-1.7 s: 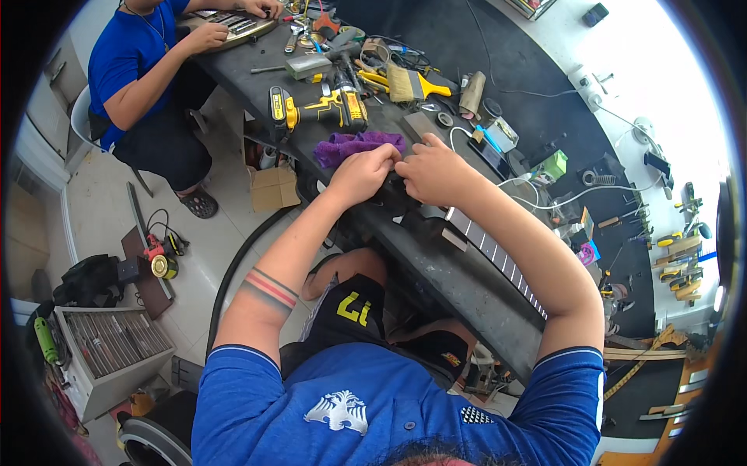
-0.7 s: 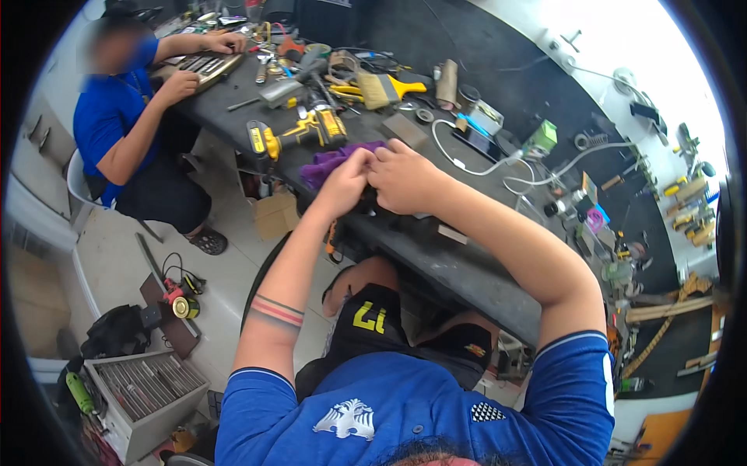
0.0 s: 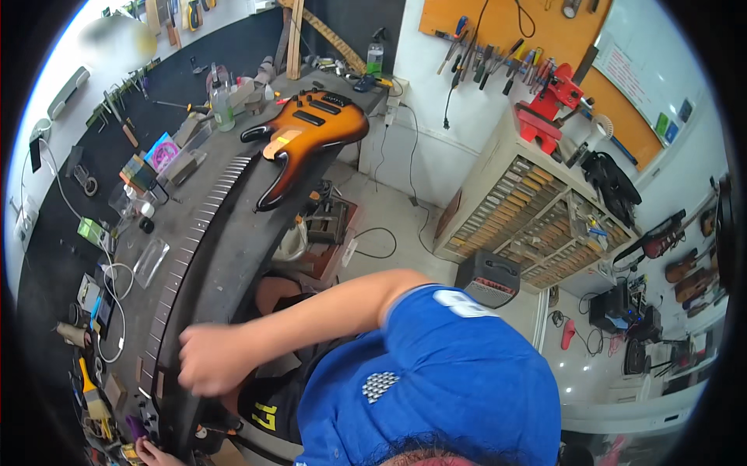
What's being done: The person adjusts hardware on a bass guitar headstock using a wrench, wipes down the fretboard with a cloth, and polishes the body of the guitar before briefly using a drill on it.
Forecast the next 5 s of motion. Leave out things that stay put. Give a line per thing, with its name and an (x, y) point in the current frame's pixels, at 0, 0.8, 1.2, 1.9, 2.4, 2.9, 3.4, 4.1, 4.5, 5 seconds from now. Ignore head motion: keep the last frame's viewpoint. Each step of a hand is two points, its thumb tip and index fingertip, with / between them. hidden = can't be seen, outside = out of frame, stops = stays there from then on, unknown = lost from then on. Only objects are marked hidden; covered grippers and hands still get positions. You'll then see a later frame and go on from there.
adjustable wrench: hidden hidden hidden hidden (205, 445) (211, 421) (181, 420) (145, 418) stops
left hand: (140, 434)/(134, 431) (108, 455)/(104, 452) (114, 443)/(114, 456) unknown
right hand: (205, 390)/(209, 378) (231, 289)/(237, 290) (243, 292)/(244, 293) (235, 299)/(237, 300) (226, 312)/(228, 310) (226, 311)/(229, 309) (173, 334)/(161, 328) (144, 369)/(143, 370) (146, 367)/(142, 373) (146, 372)/(144, 377)

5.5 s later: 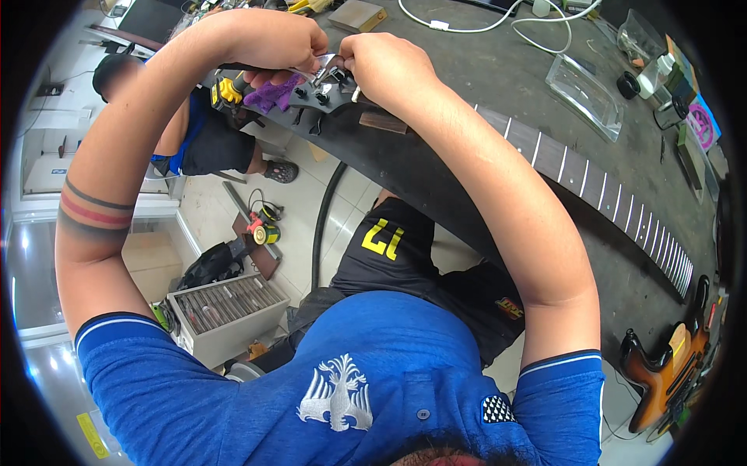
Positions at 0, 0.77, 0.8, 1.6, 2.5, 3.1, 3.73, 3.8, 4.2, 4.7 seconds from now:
adjustable wrench: (294, 70) (303, 71) (302, 71) (301, 72) (303, 76) (309, 74) (314, 74) (313, 74) (306, 74) (291, 71)
left hand: (314, 65)/(299, 66) (320, 65)/(316, 66) (319, 64)/(317, 66) (316, 70)/(325, 66) (311, 70)/(333, 58) (313, 69)/(339, 56) (316, 71)/(328, 57) (315, 71)/(329, 58) (316, 72)/(330, 58) (297, 75)/(309, 57)
right hand: (355, 66)/(348, 62) (360, 65)/(351, 62) (360, 65)/(351, 62) (350, 63)/(348, 60) (362, 73)/(353, 68) (356, 69)/(353, 65) (367, 69)/(355, 66) (367, 69)/(356, 68) (360, 78)/(357, 73) (336, 74)/(341, 68)

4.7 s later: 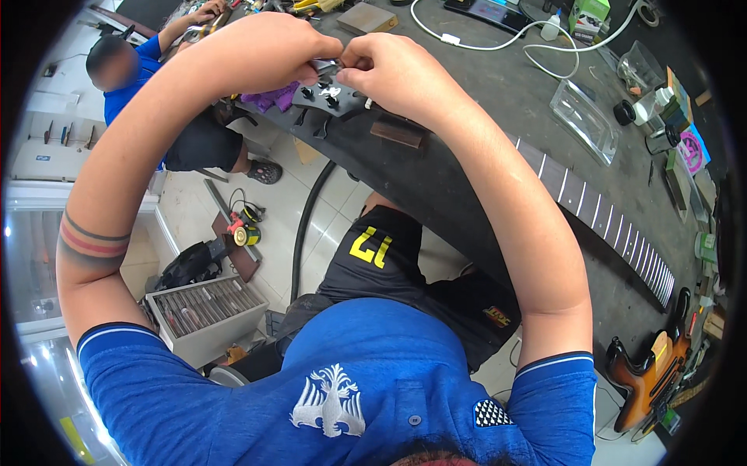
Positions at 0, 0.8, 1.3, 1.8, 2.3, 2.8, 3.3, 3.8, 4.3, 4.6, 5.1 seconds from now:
adjustable wrench: (299, 70) (284, 96) (277, 92) (279, 90) (287, 92) (285, 91) (277, 88) stops
left hand: (304, 75)/(319, 58) (315, 97)/(301, 90) (311, 93)/(286, 92) (302, 85)/(288, 89) (293, 89)/(306, 75) (295, 92)/(304, 76) (304, 92)/(302, 80) (309, 91)/(291, 90) (303, 90)/(291, 89) (305, 90)/(301, 86) (303, 90)/(301, 86)
right hand: (345, 78)/(349, 72) (341, 83)/(335, 76) (341, 82)/(331, 77) (339, 82)/(329, 78) (347, 80)/(330, 74) (343, 91)/(334, 84) (340, 80)/(338, 76) (340, 78)/(337, 79) (343, 75)/(335, 78) (338, 78)/(328, 75) (339, 80)/(327, 76)

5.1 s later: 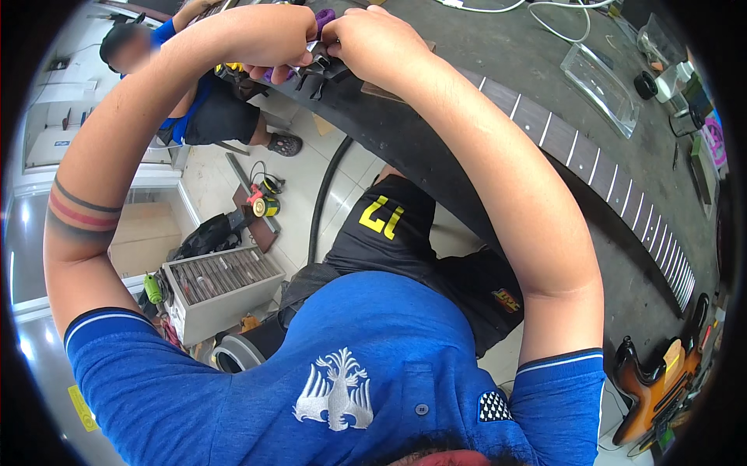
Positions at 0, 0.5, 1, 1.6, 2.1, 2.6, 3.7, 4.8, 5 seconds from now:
adjustable wrench: (278, 61) (277, 61) (281, 61) (293, 65) (265, 49) (271, 57) (277, 61) (266, 55) (270, 56)
left hand: (301, 57)/(302, 54) (302, 58)/(302, 55) (298, 61)/(299, 48) (296, 62)/(299, 48) (278, 52)/(290, 30) (292, 55)/(286, 49) (288, 53)/(295, 45) (280, 53)/(288, 39) (286, 57)/(293, 42)
right hand: (340, 47)/(329, 44) (340, 45)/(328, 44) (344, 49)/(329, 45) (353, 53)/(336, 48) (314, 40)/(313, 36) (320, 41)/(316, 39) stops

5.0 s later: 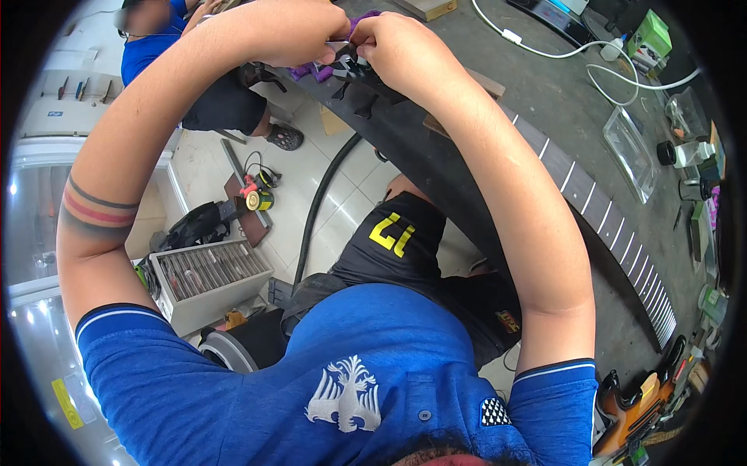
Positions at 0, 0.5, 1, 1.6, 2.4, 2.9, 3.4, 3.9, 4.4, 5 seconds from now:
adjustable wrench: (306, 51) (311, 53) (314, 59) (313, 60) (322, 46) (321, 45) (327, 47) (328, 50) (326, 42) (327, 41)
left hand: (325, 56)/(333, 40) (325, 55)/(337, 40) (316, 53)/(328, 41) (311, 52)/(324, 43) (346, 47)/(336, 40) (349, 48)/(332, 42) (347, 52)/(328, 51) (327, 42)/(350, 32) (334, 42)/(353, 28) (348, 48)/(338, 38)
right hand: (367, 47)/(353, 41) (361, 45)/(356, 38) (373, 49)/(351, 35) (371, 52)/(354, 43) (382, 35)/(379, 34) (383, 33)/(375, 34) (385, 37)/(374, 37) (388, 40)/(383, 41) (390, 42)/(382, 41) (382, 35)/(379, 33)

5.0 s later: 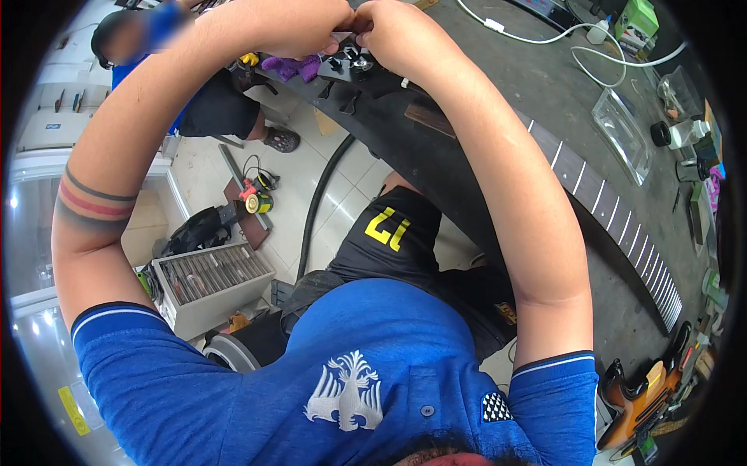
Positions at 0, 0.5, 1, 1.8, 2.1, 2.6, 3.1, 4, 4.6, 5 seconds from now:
adjustable wrench: (309, 42) (303, 46) (304, 47) (304, 48) (306, 47) (311, 49) (313, 51) (309, 32) (307, 27) hidden
purple cloth: (293, 66) (293, 66) (293, 66) (293, 66) (293, 66) (293, 66) (293, 66) (293, 66) (262, 62) (288, 30)
left hand: (330, 46)/(321, 38) (331, 44)/(324, 42) (326, 46)/(323, 43) (321, 41)/(330, 34) (324, 42)/(334, 31) (317, 41)/(328, 31) (315, 44)/(335, 30) (315, 27)/(335, 4) (318, 51)/(316, 33) (278, 16)/(282, 16)

